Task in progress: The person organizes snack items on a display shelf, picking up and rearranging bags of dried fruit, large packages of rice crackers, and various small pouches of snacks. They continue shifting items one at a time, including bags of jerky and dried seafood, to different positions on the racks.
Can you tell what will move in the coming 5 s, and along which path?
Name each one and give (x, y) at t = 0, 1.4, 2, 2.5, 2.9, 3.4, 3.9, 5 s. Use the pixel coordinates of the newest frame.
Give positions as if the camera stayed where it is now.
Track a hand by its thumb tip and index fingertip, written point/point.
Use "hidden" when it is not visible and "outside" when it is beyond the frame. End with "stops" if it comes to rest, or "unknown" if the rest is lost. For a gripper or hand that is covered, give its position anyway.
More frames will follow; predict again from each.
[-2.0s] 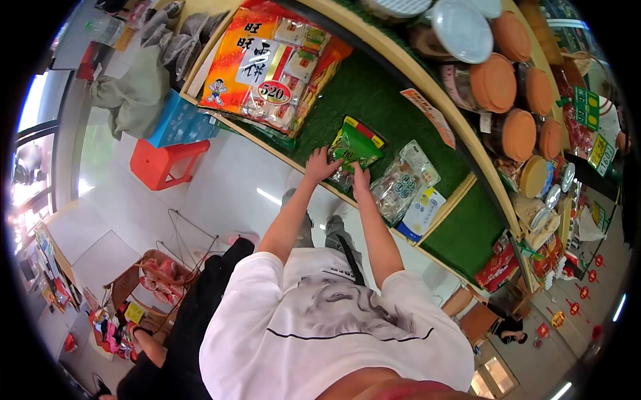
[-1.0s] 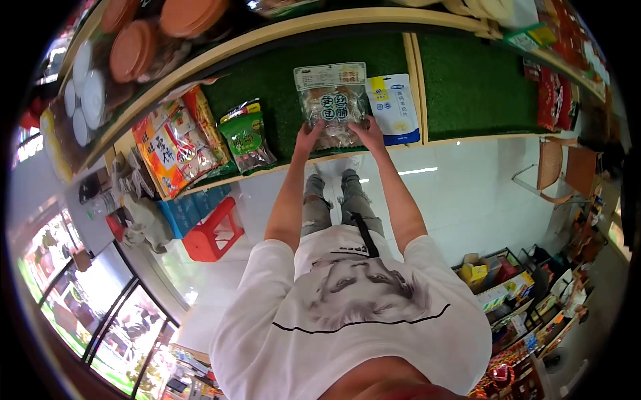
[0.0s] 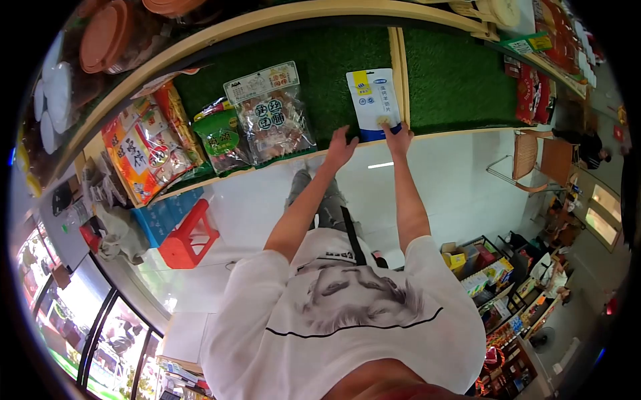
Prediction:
white and blue pouch: (375, 103) (332, 98) stops
brown and red kraft pouch: hidden (515, 62) (515, 62) (515, 62) (514, 65) (506, 79) (498, 118) (402, 112)
left hand: (355, 138)/(346, 124) (443, 170)/(444, 160) (452, 120)/(448, 118) (504, 85)/(495, 82) (515, 67)/(504, 62) (506, 91)/(498, 86) (496, 139)/(490, 134) (407, 150)/(392, 139)
right hand: (384, 125)/(402, 121) (447, 235)/(443, 232) (491, 170)/(484, 166) (529, 101)/(521, 98) (531, 80)/(523, 77) (516, 100)/(510, 94) (510, 141)/(504, 129) (429, 141)/(419, 126)

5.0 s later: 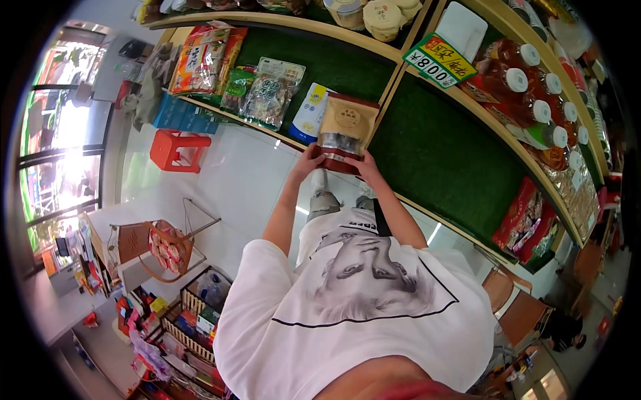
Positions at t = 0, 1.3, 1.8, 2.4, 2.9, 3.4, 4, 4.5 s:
brown and red kraft pouch: (346, 132) (320, 113) (324, 108) stops
left hand: (325, 155)/(323, 144) (320, 143)/(320, 125) (404, 220)/(414, 209) (444, 241)/(442, 239) (474, 214)/(468, 210) (521, 239)/(520, 237) (519, 245)/(515, 240) (514, 245)/(509, 237)
right hand: (346, 159)/(351, 148) (354, 196)/(360, 194) (386, 295)/(385, 291) (437, 288)/(432, 283) (495, 274)/(491, 271) (523, 244)/(523, 243) (519, 246)/(522, 245) (518, 243)/(517, 245)

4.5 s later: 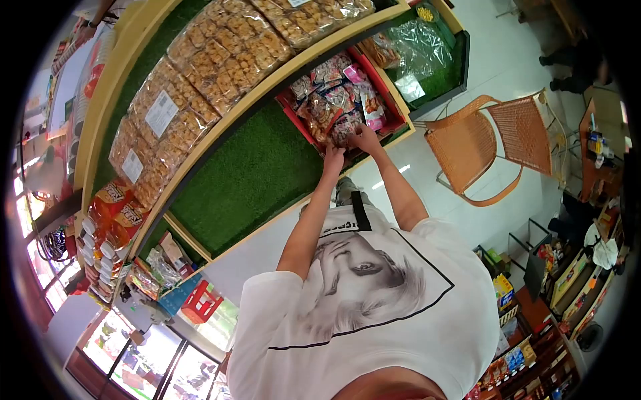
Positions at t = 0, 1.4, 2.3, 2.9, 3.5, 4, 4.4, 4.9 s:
small pink and navy snack packet: (347, 129) (280, 219) (231, 252) (207, 243) stops
left hand: (342, 148)/(334, 144) (279, 227)/(275, 221) (232, 269)/(223, 267) (207, 255)/(198, 254) (240, 270)/(231, 263) (283, 267)/(281, 258) (325, 240)/(324, 229) (321, 148)/(315, 136)
right hand: (347, 136)/(356, 133) (279, 228)/(280, 224) (233, 258)/(232, 252) (207, 252)/(207, 244) (243, 261)/(242, 251) (356, 261)/(354, 258) (366, 257)/(365, 251) (363, 170)/(357, 165)

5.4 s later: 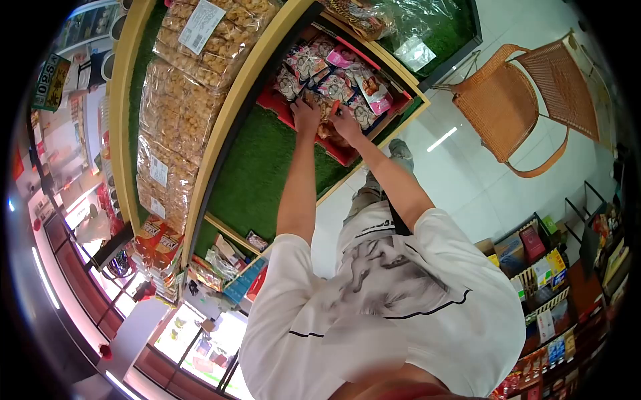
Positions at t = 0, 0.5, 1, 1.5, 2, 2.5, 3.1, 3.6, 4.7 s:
small orange-red snack packet: (322, 112) (326, 103) (302, 216) (293, 257) (270, 244) (249, 245) (254, 241) stops
left hand: (315, 103)/(301, 100) (317, 96)/(296, 90) (296, 227)/(291, 216) (291, 268)/(290, 263) (268, 258)/(265, 258) (250, 256)/(244, 256) (252, 265)/(246, 265) (309, 237)/(307, 232) (346, 155)/(353, 149)
right hand: (329, 114)/(337, 107) (343, 103)/(344, 89) (299, 203)/(299, 195) (289, 257)/(289, 253) (270, 243)/(271, 240) (247, 249)/(248, 249) (258, 247)/(260, 245) (366, 244)/(365, 239) (358, 148)/(362, 139)

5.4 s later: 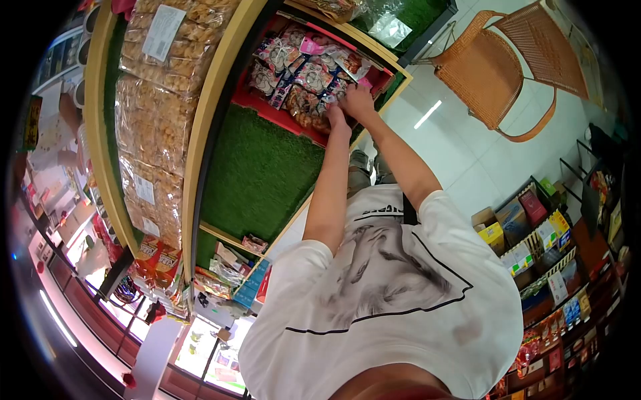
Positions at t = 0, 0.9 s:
small pink and navy snack packet: (339, 94) (292, 230)
left hand: (334, 100)/(341, 99) (291, 235)/(289, 230)
right hand: (343, 97)/(351, 90) (292, 225)/(297, 219)

